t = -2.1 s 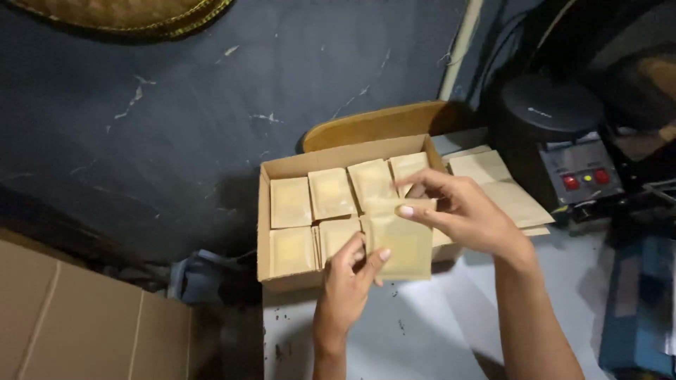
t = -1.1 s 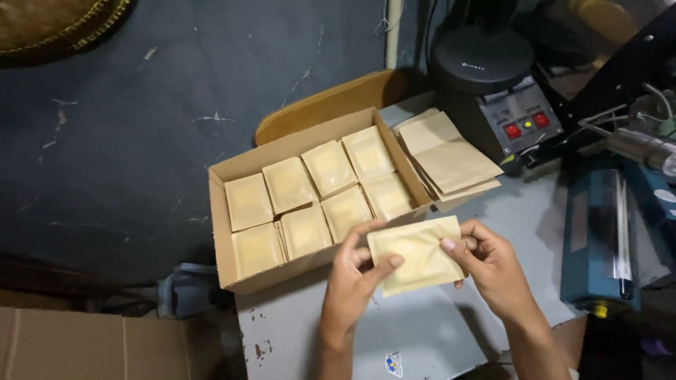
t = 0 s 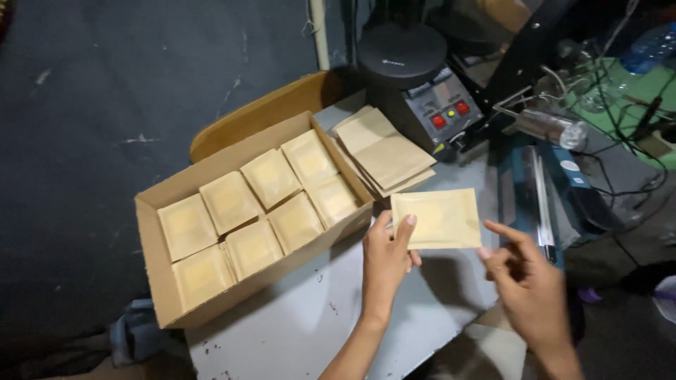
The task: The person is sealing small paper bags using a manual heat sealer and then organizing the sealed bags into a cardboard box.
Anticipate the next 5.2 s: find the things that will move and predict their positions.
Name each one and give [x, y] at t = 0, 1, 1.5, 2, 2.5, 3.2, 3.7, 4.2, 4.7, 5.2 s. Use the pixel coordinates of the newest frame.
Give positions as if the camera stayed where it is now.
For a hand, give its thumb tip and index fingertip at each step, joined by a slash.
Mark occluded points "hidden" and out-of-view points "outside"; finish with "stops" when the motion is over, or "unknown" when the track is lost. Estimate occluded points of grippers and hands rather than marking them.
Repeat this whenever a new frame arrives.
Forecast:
small kraft paper sachet: [436, 220] [515, 205] [516, 204] [516, 201] [517, 202] [517, 203] [517, 204] [498, 204] [517, 204] [518, 198]
teal heat sealer lever arm: [576, 185] [574, 194] [573, 195] [569, 195] [567, 196] [568, 197] [574, 198] [596, 194] [592, 192] [583, 196]
left hand: [412, 216]/[413, 228] [495, 194]/[497, 208] [499, 193]/[493, 195] [471, 203]/[481, 183] [476, 215]/[492, 197] [476, 217]/[490, 197] [479, 219]/[495, 200] [483, 201]/[474, 196] [492, 186]/[489, 189] [496, 181]/[491, 183]
right hand: [484, 253]/[487, 225] [580, 244]/[583, 231] [572, 251]/[576, 238] [567, 253]/[571, 241] [566, 255]/[570, 243] [566, 256]/[569, 244] [572, 254]/[576, 242] [607, 236]/[608, 221] [597, 243]/[596, 232] [578, 254]/[580, 243]

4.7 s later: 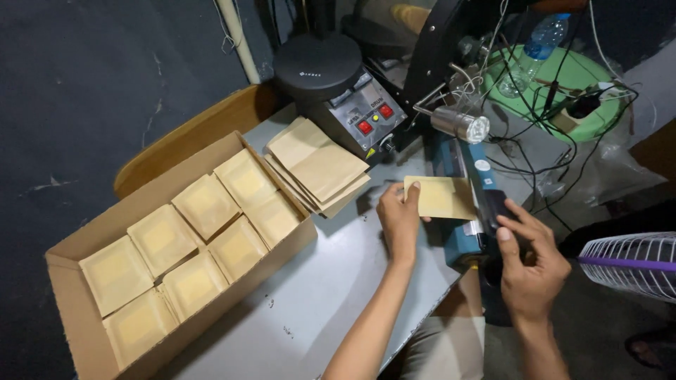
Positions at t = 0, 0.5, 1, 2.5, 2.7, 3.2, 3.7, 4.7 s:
small kraft paper sachet: [440, 197] [441, 192] [438, 191] [435, 191] [436, 191] [435, 195] [394, 223] [336, 251]
teal heat sealer lever arm: [486, 184] [481, 190] [481, 189] [481, 190] [482, 190] [484, 191] [492, 179] [484, 169]
left hand: [415, 184]/[415, 187] [417, 179]/[415, 180] [406, 189]/[410, 171] [401, 197]/[411, 178] [408, 196]/[416, 178] [422, 202]/[422, 187] [376, 212]/[373, 236] [278, 281]/[279, 271]
right hand: [503, 229]/[502, 218] [492, 240]/[492, 229] [493, 241]/[491, 232] [491, 243]/[490, 234] [492, 243]/[490, 234] [495, 242]/[494, 234] [497, 234]/[515, 210] [340, 281]/[351, 254]

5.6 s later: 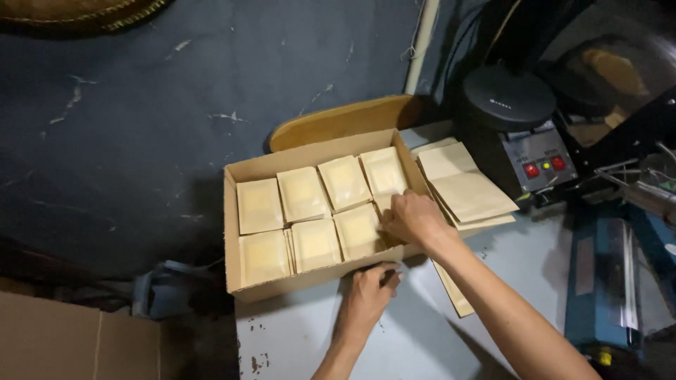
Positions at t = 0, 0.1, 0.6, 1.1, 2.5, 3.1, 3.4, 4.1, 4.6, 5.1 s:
small kraft paper sachet: [390, 208] [388, 208] [392, 218] [417, 240] [438, 297] [468, 288] [474, 301] [539, 273] [601, 278] [594, 269]
teal heat sealer lever arm: outside outside outside outside outside outside outside outside outside [661, 284]
left hand: [400, 277]/[401, 271] [399, 276]/[400, 269] [398, 277]/[398, 272] [390, 275]/[394, 265] [410, 269]/[413, 280] [459, 294]/[458, 281] [467, 293]/[468, 294] [522, 270]/[522, 267] [586, 267]/[582, 280] [586, 260]/[585, 268]
right hand: [388, 210]/[399, 214] [389, 217]/[401, 216] [418, 201]/[414, 206] [427, 235]/[424, 225] [455, 302]/[457, 293] [500, 282]/[487, 290] [517, 279]/[495, 292] outside outside outside

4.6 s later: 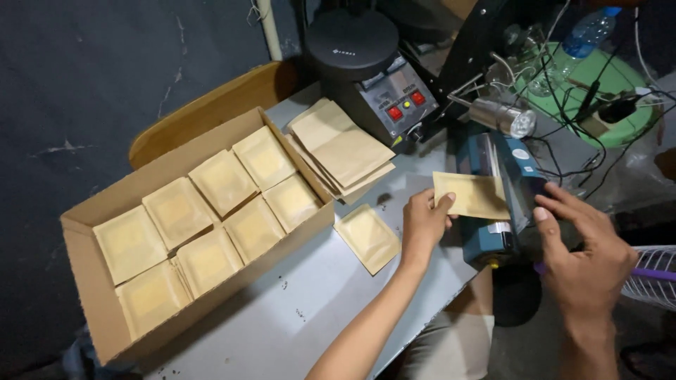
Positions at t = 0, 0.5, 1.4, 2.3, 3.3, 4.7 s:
small kraft paper sachet: [471, 196] [468, 188] [472, 187] [470, 185] [477, 184] [476, 182]
teal heat sealer lever arm: [526, 174] [515, 185] [515, 187] [515, 187] [518, 187] [525, 174]
left hand: [451, 195]/[452, 208] [451, 187]/[454, 194] [430, 193]/[432, 174] [431, 208]/[436, 180] [447, 207]/[455, 188] [454, 170]/[440, 190]
right hand: [543, 209]/[542, 197] [519, 231]/[521, 220] [519, 234]/[523, 224] [519, 233]/[521, 225] [525, 233]/[524, 227] [538, 216]/[542, 203]

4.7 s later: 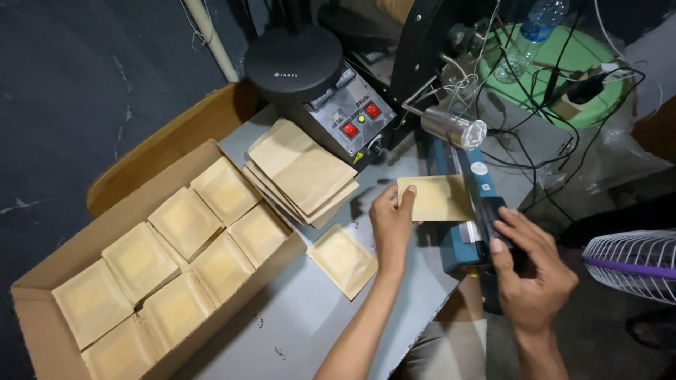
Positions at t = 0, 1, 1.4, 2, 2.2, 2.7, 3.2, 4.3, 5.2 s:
small kraft paper sachet: [434, 198] [431, 197] [433, 198] [432, 199] [432, 200] [430, 200] [431, 201] [333, 287] [297, 305]
teal heat sealer lever arm: [483, 187] [479, 198] [480, 201] [479, 201] [479, 202] [477, 202] [477, 203] [476, 185] [476, 185]
left hand: [411, 187]/[399, 212] [397, 192]/[396, 179] [396, 209]/[399, 191] [394, 209]/[400, 190] [394, 209]/[399, 190] [399, 210]/[397, 192] [411, 214]/[395, 191] [298, 285]/[302, 277] [328, 329]/[302, 298]
right hand: [496, 237]/[498, 222] [485, 253]/[490, 240] [484, 255]/[490, 242] [484, 257]/[491, 242] [485, 256]/[490, 242] [484, 257]/[490, 243] [484, 257]/[489, 243] [445, 295]/[435, 291] [345, 301]/[335, 274]

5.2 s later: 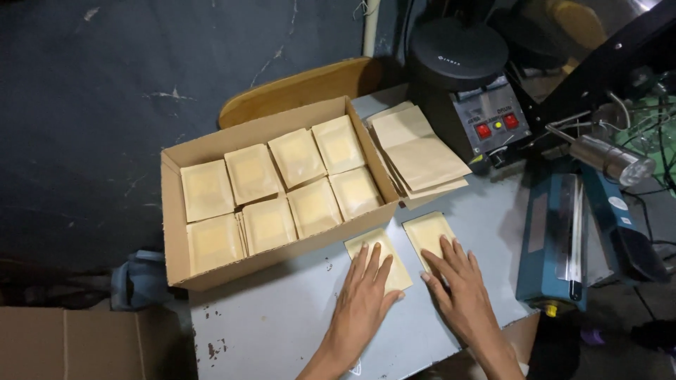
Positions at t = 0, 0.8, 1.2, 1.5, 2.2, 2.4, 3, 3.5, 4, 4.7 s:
small kraft paper sachet: [298, 157] [298, 157] [298, 157] [288, 154] [290, 142] [297, 131] [328, 233] [368, 250] [400, 248] [491, 246]
left hand: [404, 294]/[390, 258] [371, 271]/[369, 246] [269, 261]/[264, 244] [267, 268]/[260, 250] [263, 271]/[252, 252] [262, 272]/[251, 252] [278, 260]/[262, 221] [341, 243]/[344, 252] [380, 246]/[376, 258] [478, 231]/[476, 227]
right hand: [425, 278]/[422, 251] [426, 255]/[417, 244] [315, 189]/[314, 178] [286, 171]/[300, 166] [275, 144]/[292, 151] [294, 134]/[298, 141] [325, 227]/[344, 237] [387, 254]/[378, 261] [425, 256]/[445, 291] outside/[673, 331]

